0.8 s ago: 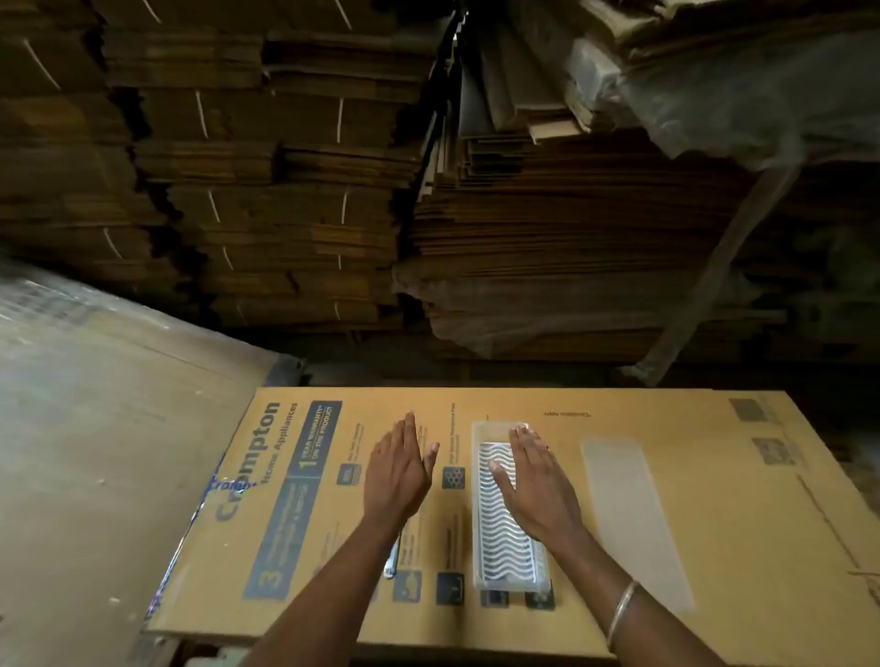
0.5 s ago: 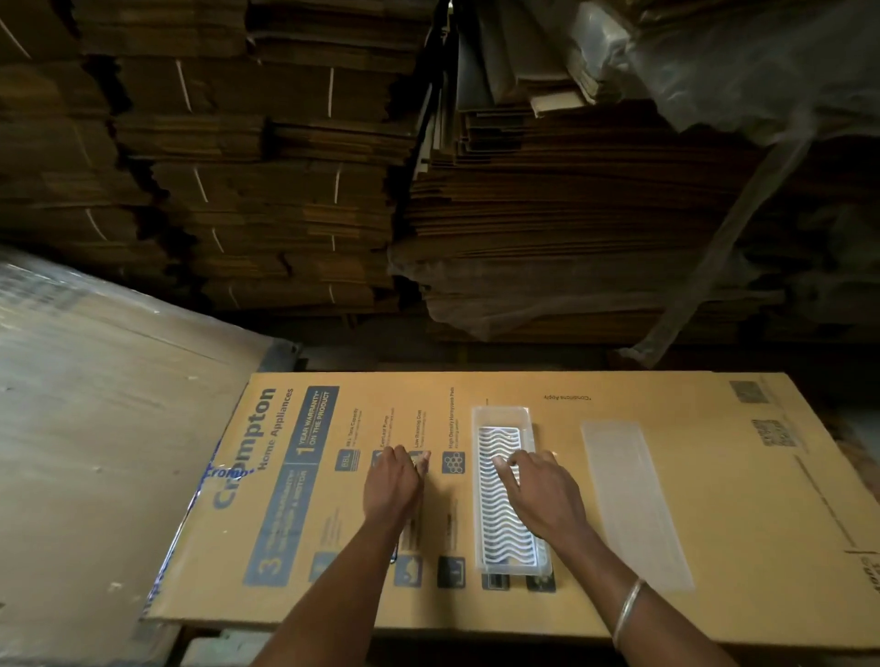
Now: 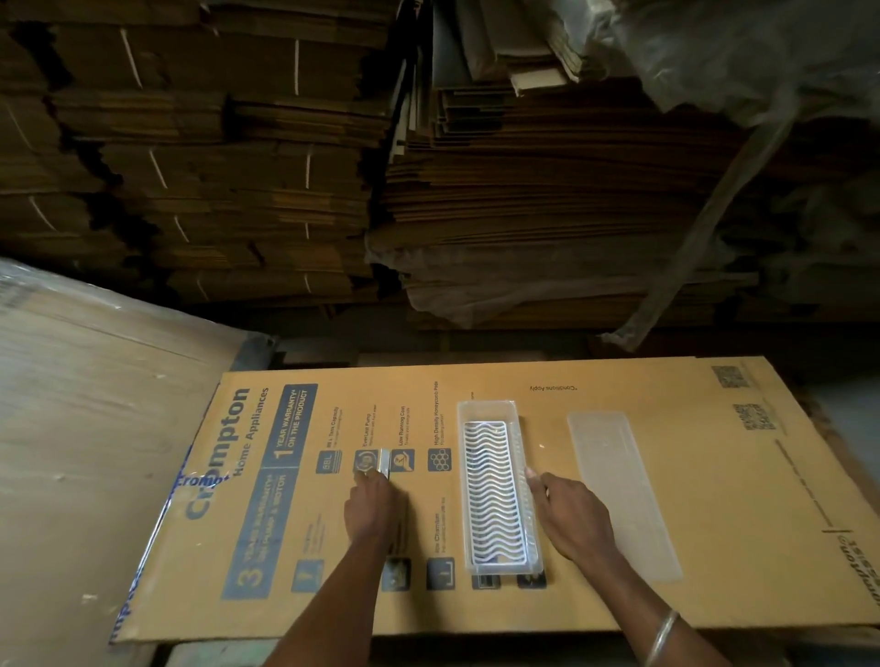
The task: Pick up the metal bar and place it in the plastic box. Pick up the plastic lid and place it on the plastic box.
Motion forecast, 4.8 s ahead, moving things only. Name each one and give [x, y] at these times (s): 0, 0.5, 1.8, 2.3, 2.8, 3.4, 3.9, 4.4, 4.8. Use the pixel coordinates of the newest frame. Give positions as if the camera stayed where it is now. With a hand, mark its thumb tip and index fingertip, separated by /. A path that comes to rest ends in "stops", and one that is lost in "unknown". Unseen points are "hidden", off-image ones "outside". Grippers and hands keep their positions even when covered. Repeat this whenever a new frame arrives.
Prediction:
metal bar with dark end: [382, 498] [387, 485] [447, 415] [457, 447] [493, 485] [493, 488] [493, 490] [492, 492] hidden
translucent plastic lid: [622, 490] [622, 490] [622, 490] [622, 490] [622, 490] [622, 490] [617, 489] [605, 484] [504, 486]
left hand: [379, 489]/[376, 484] [386, 493]/[378, 496] [451, 430]/[445, 387] [463, 428]/[466, 424] [485, 468]/[486, 476] [487, 473]/[485, 454] [479, 470]/[484, 456] [463, 484]/[456, 458] [448, 498]/[458, 489]
right hand: [532, 471]/[541, 504] [539, 459]/[548, 495] [528, 441]/[536, 468] [537, 449]/[542, 462] [573, 465]/[579, 494] [597, 477]/[603, 512] [591, 503]/[627, 479] [570, 500]/[613, 454] [471, 508]/[513, 447]

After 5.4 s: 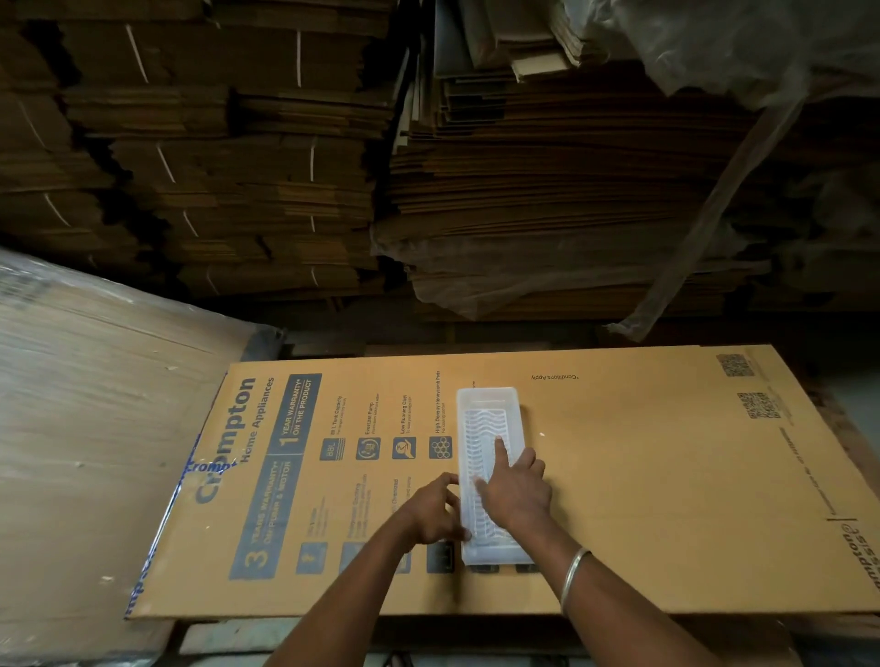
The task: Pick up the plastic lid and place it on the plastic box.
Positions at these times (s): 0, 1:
left hand: [468, 543]/[462, 485] [475, 524]/[476, 415]
right hand: [477, 482]/[505, 435] [505, 485]/[508, 411]

